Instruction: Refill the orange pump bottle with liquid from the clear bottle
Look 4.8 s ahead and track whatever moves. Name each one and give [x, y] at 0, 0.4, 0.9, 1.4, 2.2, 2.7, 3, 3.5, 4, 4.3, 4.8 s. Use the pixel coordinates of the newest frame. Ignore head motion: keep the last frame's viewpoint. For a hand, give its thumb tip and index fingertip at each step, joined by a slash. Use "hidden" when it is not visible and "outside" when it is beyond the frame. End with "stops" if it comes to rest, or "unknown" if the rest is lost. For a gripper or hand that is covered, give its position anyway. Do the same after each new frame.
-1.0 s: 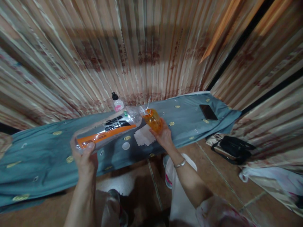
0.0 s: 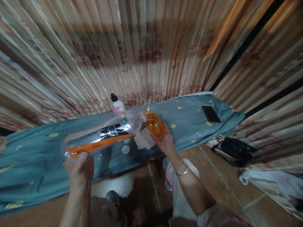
left hand: [90, 149]/[76, 135] [88, 150]/[77, 140] [87, 151]/[70, 138] [87, 149]/[76, 138] [87, 149]/[72, 137] [90, 146]/[87, 141] [87, 145]/[87, 143] [87, 146]/[84, 144] [89, 147]/[83, 148] [89, 147]/[84, 144] [87, 148]/[79, 136]

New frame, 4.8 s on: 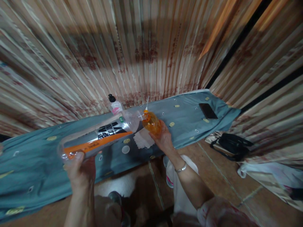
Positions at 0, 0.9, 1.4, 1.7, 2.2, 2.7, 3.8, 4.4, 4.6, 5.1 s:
left hand: [87, 149]/[78, 138] [86, 150]/[83, 144] [87, 150]/[74, 136] [88, 150]/[74, 136] [88, 150]/[71, 136] [88, 151]/[71, 136] [88, 151]/[78, 141] [88, 150]/[75, 137] stops

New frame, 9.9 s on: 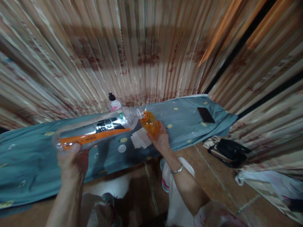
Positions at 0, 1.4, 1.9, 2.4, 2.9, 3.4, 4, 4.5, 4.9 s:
clear bottle with silver and orange label: [97, 127] [95, 133] [97, 133] stops
left hand: [85, 142]/[66, 124] [84, 149]/[64, 134] [84, 149]/[66, 132] [87, 150]/[66, 135] [88, 150]/[65, 134] [90, 151]/[66, 133] [89, 151]/[65, 134] [89, 151]/[63, 133] [89, 152]/[60, 133]

